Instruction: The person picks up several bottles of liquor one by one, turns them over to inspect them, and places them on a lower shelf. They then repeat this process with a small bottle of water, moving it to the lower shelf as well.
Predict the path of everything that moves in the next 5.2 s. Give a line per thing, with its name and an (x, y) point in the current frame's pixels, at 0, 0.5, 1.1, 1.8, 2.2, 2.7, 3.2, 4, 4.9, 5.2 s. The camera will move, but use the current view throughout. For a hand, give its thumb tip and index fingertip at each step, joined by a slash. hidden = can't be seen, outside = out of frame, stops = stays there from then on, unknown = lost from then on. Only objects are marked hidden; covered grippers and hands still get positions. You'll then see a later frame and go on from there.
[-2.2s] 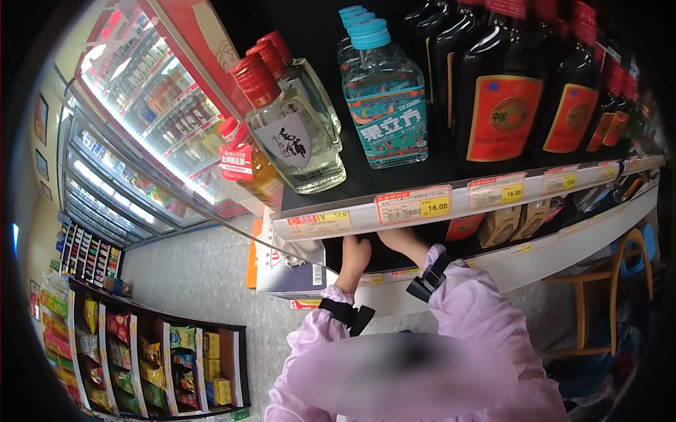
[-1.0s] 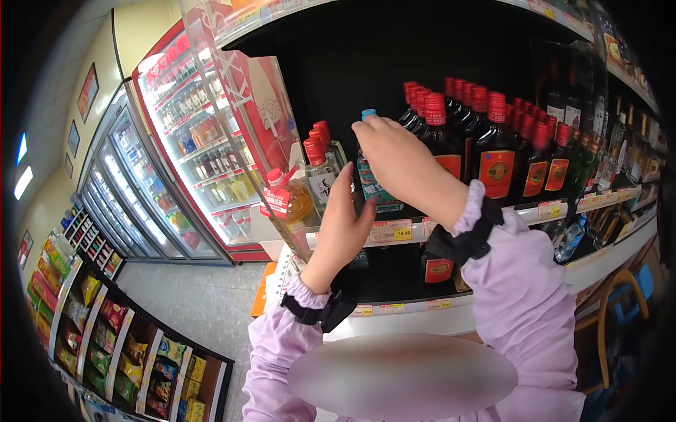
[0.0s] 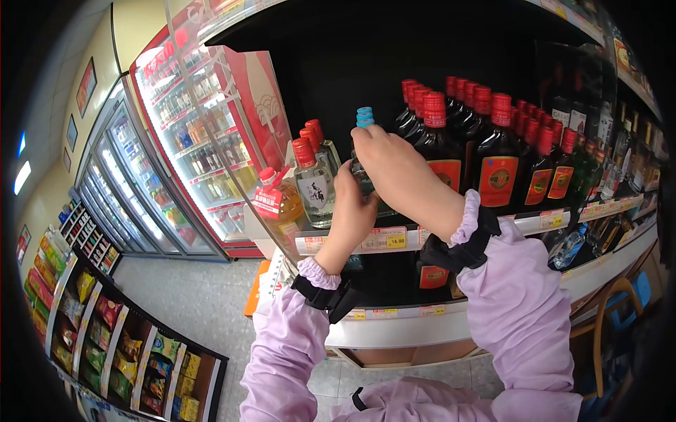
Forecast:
small teal-label liquor bottle with blue cap: (367, 181) (358, 176) (354, 283) (352, 277) (349, 276) hidden hidden hidden (347, 266) (347, 266)
left hand: (377, 192)/(354, 159) (374, 195)/(346, 158) (363, 305)/(335, 265) (355, 287)/(340, 265) (355, 278)/(343, 267) (358, 272)/(353, 265) (355, 270)/(354, 265) (351, 275)/(352, 266) (355, 301)/(356, 282) (348, 285)/(356, 275)
right hand: (373, 163)/(364, 142) (365, 167)/(351, 137) (364, 308)/(354, 256) (358, 289)/(365, 272) (360, 279)/(364, 266) (360, 272)/(361, 267) (361, 268)/(361, 261) (359, 263)/(358, 258) (365, 290)/(367, 281) (367, 274)/(368, 264)

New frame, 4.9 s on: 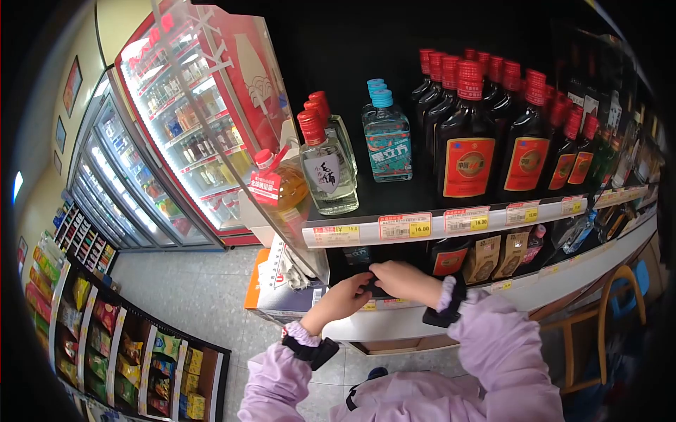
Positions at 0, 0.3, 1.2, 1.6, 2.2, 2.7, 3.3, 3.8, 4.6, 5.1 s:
small teal-label liquor bottle with blue cap: (388, 141) (388, 141) (391, 158) (391, 157) (387, 144) (389, 233) (374, 290) (373, 269) (361, 267) (354, 266)
left hand: (368, 294)/(368, 272) (371, 285)/(379, 271) (393, 183)/(371, 141) (392, 179)/(372, 141) (400, 174)/(353, 132) (395, 255)/(353, 193) (375, 309)/(356, 278) (372, 281)/(359, 261) (363, 275)/(353, 264) (361, 278)/(342, 261)
right hand: (378, 281)/(379, 271) (395, 271)/(394, 258) (375, 120)/(377, 97) (377, 118)/(380, 109) (379, 100)/(385, 81) (403, 214)/(397, 172) (380, 308)/(369, 271) (378, 286)/(381, 261) (369, 274)/(369, 265) (364, 272)/(367, 261)

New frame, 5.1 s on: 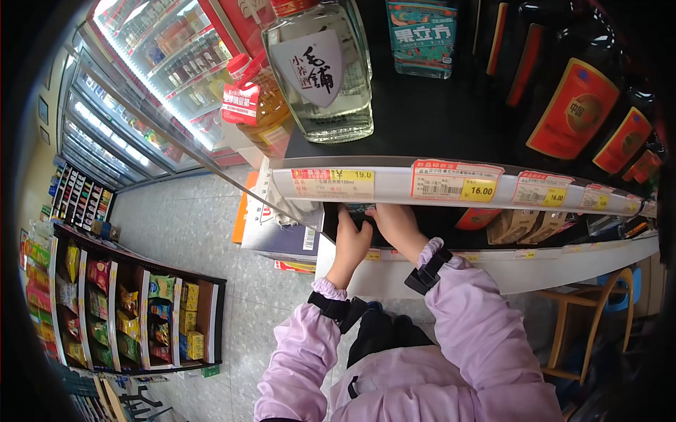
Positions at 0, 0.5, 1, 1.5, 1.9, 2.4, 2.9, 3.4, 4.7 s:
small teal-label liquor bottle with blue cap: (357, 211) (364, 212) (364, 218) (370, 263) stops
small teal-label liquor bottle with blue cap: (423, 36) (423, 36) (423, 36) (423, 36) (423, 36) (413, 49) (409, 48) (405, 42) (422, 199)
left hand: (365, 222)/(341, 197) (363, 217)/(341, 194) (369, 227)/(343, 200) (381, 276)/(375, 249) (390, 336)/(389, 299) (394, 111)/(420, 75) (380, 121)/(405, 86) (391, 124)/(405, 84) (448, 309)/(411, 229)
right hand: (369, 214)/(374, 199) (369, 210)/(374, 197) (367, 210)/(379, 203) (396, 247)/(402, 235) (430, 265)/(456, 239) outside outside outside unknown

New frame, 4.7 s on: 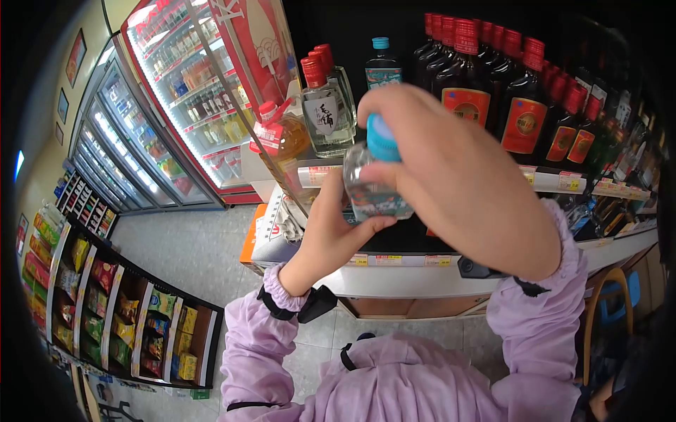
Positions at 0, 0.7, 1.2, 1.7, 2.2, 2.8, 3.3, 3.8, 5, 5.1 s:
small teal-label liquor bottle with blue cap: (378, 179) (355, 229) (350, 229) (349, 230) (351, 224) stops
left hand: (390, 221)/(362, 171) (363, 248)/(348, 225) (346, 248)/(337, 223) (339, 245)/(334, 221) (343, 246)/(333, 220) (345, 245)/(333, 219) (346, 242)/(332, 220) (344, 245)/(328, 221) (350, 136)/(362, 125) (345, 139)/(356, 129)
right hand: (386, 170)/(380, 121) (356, 227)/(359, 209) (348, 223)/(354, 208) (344, 223)/(345, 203) (363, 231)/(368, 207) (360, 234)/(370, 237) (359, 233)/(368, 235) (364, 236)/(371, 234) (372, 73)/(370, 71) (371, 62)/(369, 61)

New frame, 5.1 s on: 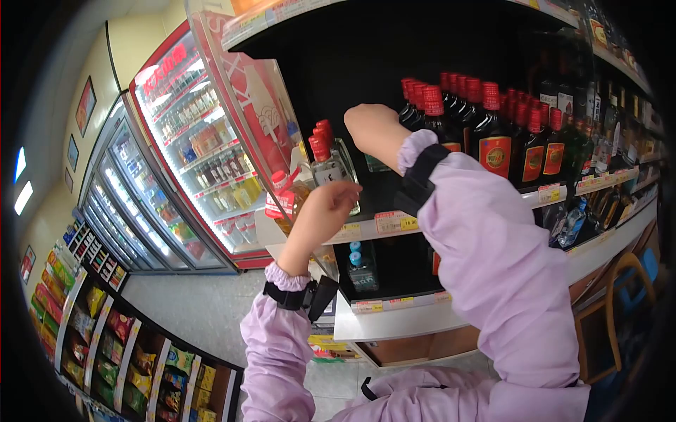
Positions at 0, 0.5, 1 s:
right hand: (363, 134)/(361, 133) (367, 116)/(376, 106) (369, 128)/(378, 108)

